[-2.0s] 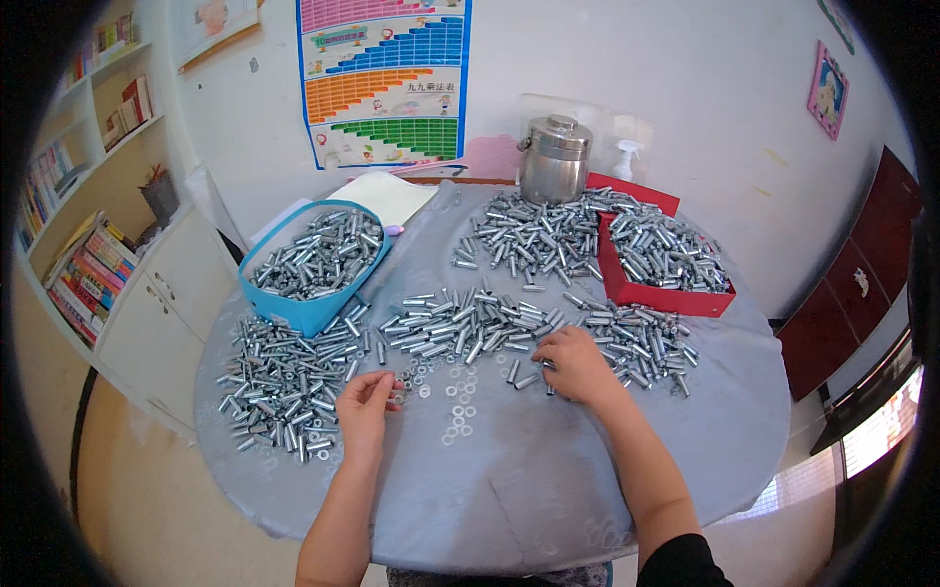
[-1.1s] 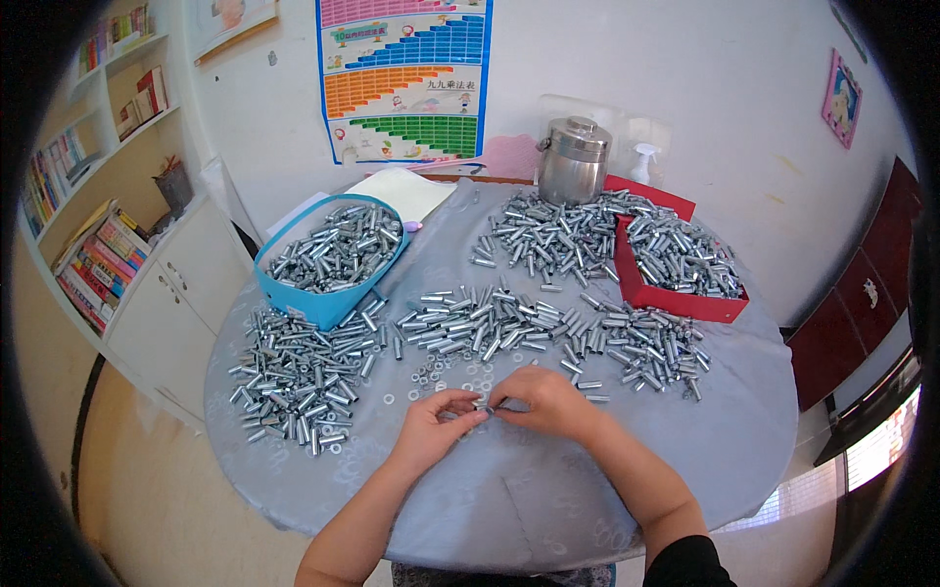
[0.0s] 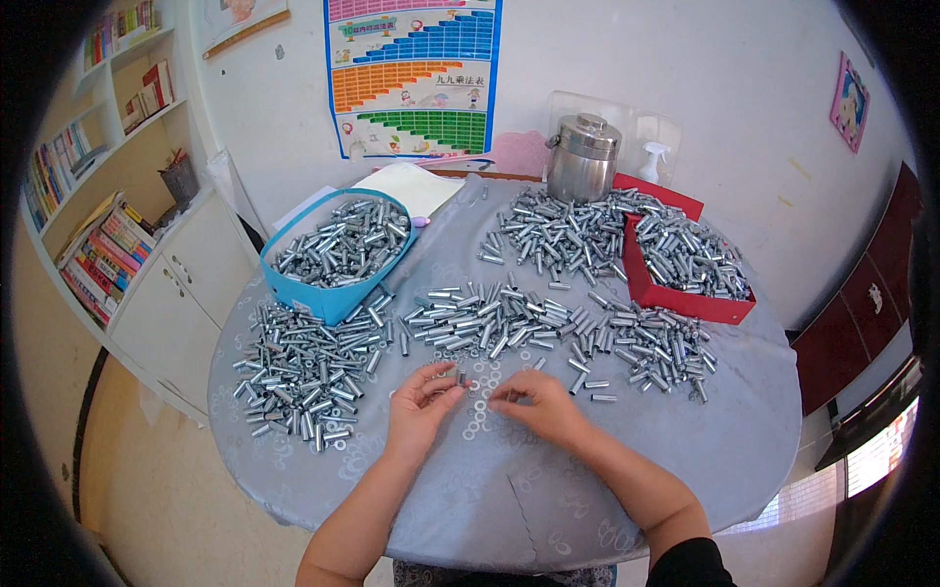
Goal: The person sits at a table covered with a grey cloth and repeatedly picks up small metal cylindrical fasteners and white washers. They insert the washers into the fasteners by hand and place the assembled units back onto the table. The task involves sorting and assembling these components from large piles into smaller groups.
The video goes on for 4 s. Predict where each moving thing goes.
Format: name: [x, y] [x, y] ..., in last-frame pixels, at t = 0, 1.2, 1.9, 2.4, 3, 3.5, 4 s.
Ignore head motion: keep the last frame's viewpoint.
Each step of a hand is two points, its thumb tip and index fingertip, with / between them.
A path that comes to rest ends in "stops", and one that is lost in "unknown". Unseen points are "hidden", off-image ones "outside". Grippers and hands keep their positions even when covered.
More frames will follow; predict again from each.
silver metal sleeve fastener: [461, 379] [452, 385] [467, 393] [445, 377] [468, 393] [434, 372] [403, 356]
left hand: [462, 392]/[453, 366] [448, 384]/[444, 376] [451, 387]/[456, 389] [429, 375]/[430, 379] [453, 390]/[453, 392] [417, 371]/[423, 374] [386, 358]/[391, 362]
right hand: [496, 408]/[496, 401] [489, 402]/[496, 395] [493, 397]/[493, 377] [475, 419]/[474, 406] [492, 389]/[492, 386] [483, 398]/[478, 376] [442, 418]/[430, 383]

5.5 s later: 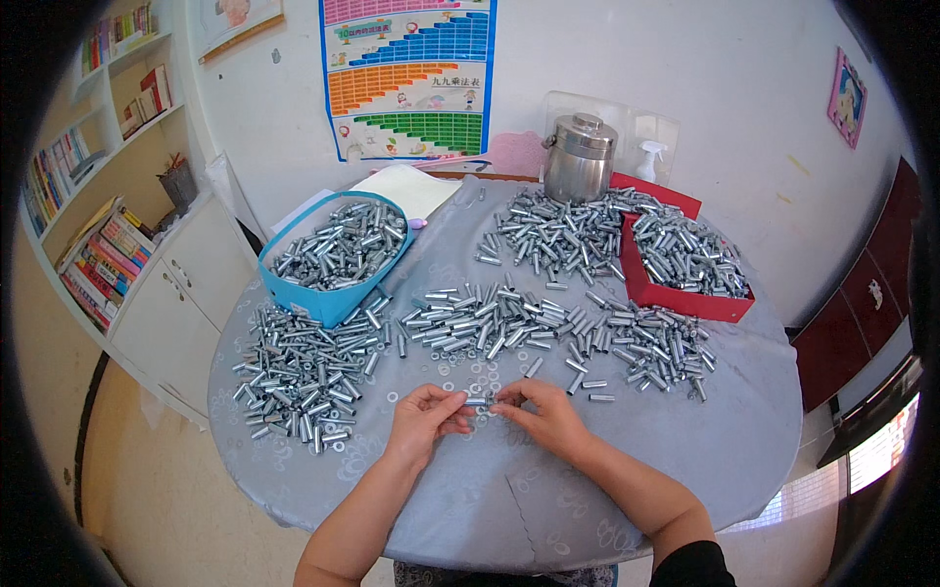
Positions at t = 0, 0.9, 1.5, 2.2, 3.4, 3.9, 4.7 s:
left hand: [459, 396]/[456, 398] [448, 388]/[449, 393] [469, 400]/[471, 399] [443, 384]/[450, 385] [399, 345]/[394, 335] [400, 340]/[400, 333] [460, 377]/[461, 374]
right hand: [500, 416]/[501, 399] [512, 390]/[496, 396] [501, 404]/[495, 389] [572, 358]/[568, 345] [536, 380]/[532, 368] [533, 379]/[531, 368] [531, 375]/[532, 356]

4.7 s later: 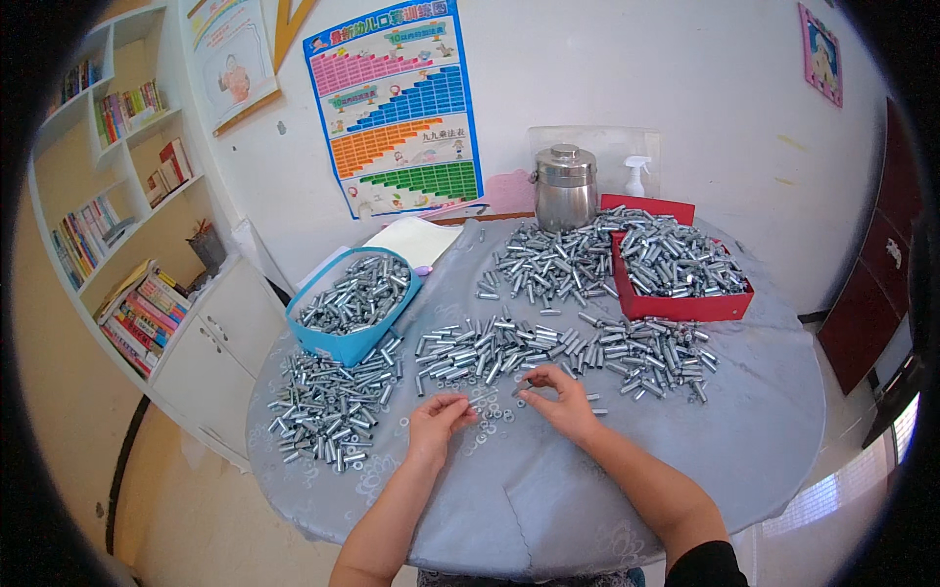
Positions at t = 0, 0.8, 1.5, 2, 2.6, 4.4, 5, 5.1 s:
silver metal sleeve fastener: [524, 384] [516, 394] [481, 399] [479, 401] [493, 412] stops
left hand: [463, 401]/[464, 398] [472, 412]/[473, 408] [466, 408]/[469, 402] [465, 409]/[467, 404] [475, 415]/[481, 415] stops
right hand: [526, 394]/[526, 377] [521, 402]/[523, 386] [518, 413]/[525, 403] [516, 415]/[521, 407] [515, 408]/[509, 396] [515, 420]/[515, 403] [519, 401]/[515, 393] [518, 402]/[515, 395]

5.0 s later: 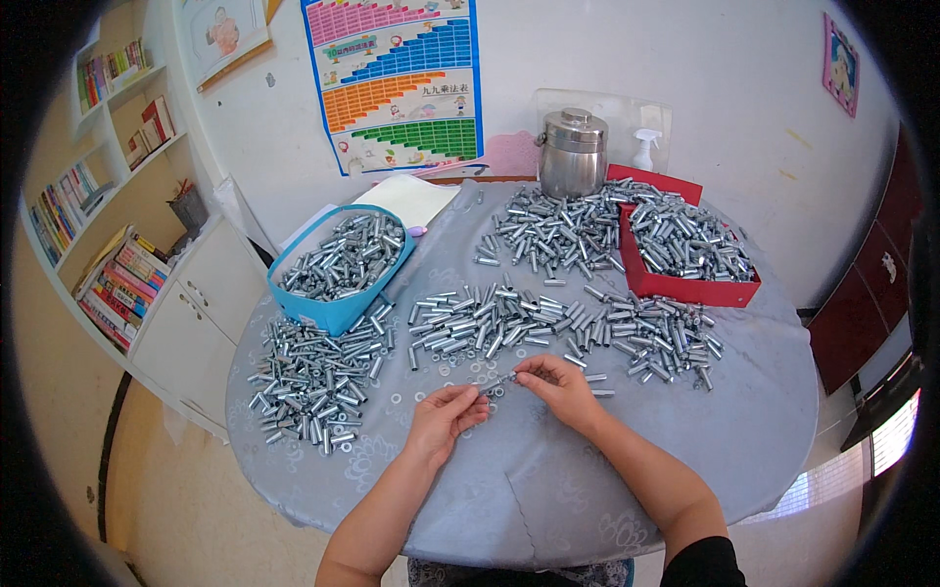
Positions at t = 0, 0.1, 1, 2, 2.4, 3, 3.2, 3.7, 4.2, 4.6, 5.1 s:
left hand: [470, 390]/[476, 390] [472, 391]/[478, 391] [481, 395]/[485, 393] [475, 393]/[478, 389] [466, 387]/[473, 378] [457, 384]/[465, 378] [460, 384]/[467, 378] [462, 386]/[470, 379] [463, 386]/[470, 380] [466, 386]/[469, 370] [485, 392]/[489, 380]
right hand: [521, 379]/[517, 370] [521, 380]/[516, 372] [524, 373]/[519, 389] [516, 382]/[508, 367] [584, 327]/[584, 312] [568, 347]/[583, 322] [527, 381]/[535, 344] [550, 358]/[558, 329] [572, 347]/[576, 337] [564, 367]/[562, 355] [568, 349]/[561, 339]

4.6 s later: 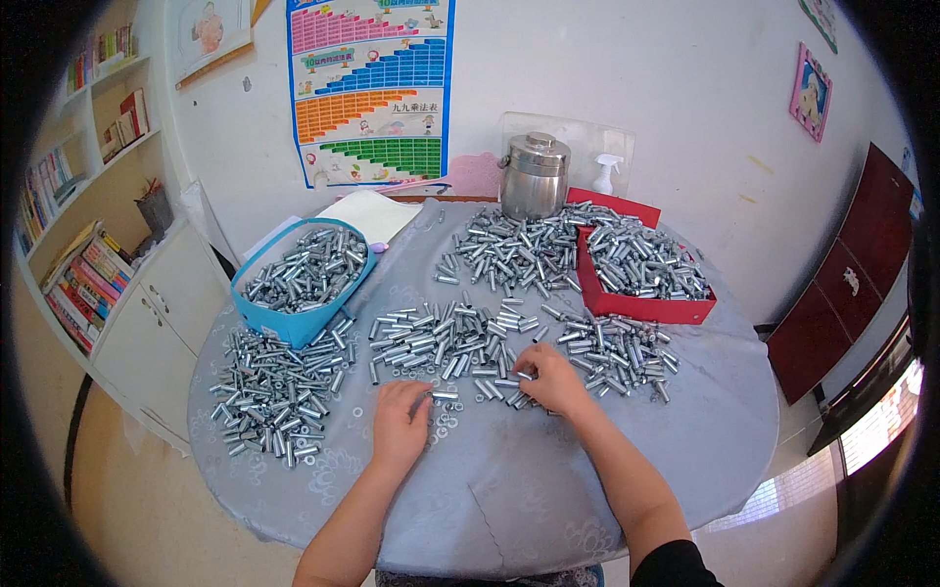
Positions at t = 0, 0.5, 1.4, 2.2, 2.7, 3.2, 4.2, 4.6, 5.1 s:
silver metal sleeve fastener: [445, 395] [445, 399] [445, 408] [452, 401] [466, 413] [464, 412] [418, 396] stops
thin metal bolt: hidden hidden hidden [513, 374] [475, 382] [464, 391] hidden hidden hidden
left hand: [426, 401]/[428, 385] [445, 407]/[449, 395] [441, 402]/[444, 389] [447, 409]/[448, 393] [467, 426]/[467, 409] [463, 422]/[462, 404] [415, 392]/[411, 376] stops
right hand: [522, 382]/[520, 371] [525, 365]/[518, 356] [527, 366]/[527, 353] [511, 360]/[513, 333] [478, 389]/[477, 346] [468, 402]/[469, 376] [456, 438]/[448, 430] stops

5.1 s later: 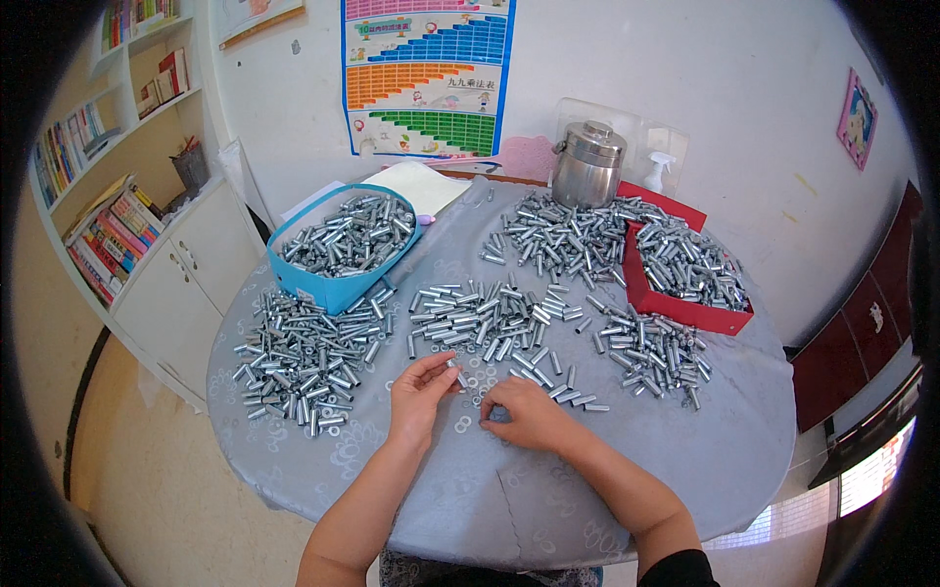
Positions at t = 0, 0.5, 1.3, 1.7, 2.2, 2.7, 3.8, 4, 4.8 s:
silver metal sleeve fastener: [458, 374] [472, 379] [473, 373] [484, 384] [483, 382] [479, 378] [482, 380] [481, 380] [495, 390]
left hand: [455, 371]/[453, 356] [456, 373]/[455, 370] [457, 372]/[456, 373] [468, 379]/[471, 379] [464, 378]/[470, 380] [460, 376]/[468, 378] [463, 376]/[466, 379] [463, 375]/[465, 379] [481, 390]/[481, 383]
right hand: [491, 421]/[486, 411] [498, 389]/[498, 382] [496, 420]/[497, 411] [513, 381]/[510, 377] [507, 390]/[508, 373] [513, 384]/[515, 368] [522, 374]/[509, 377] [521, 373]/[507, 379] [510, 389]/[502, 382]

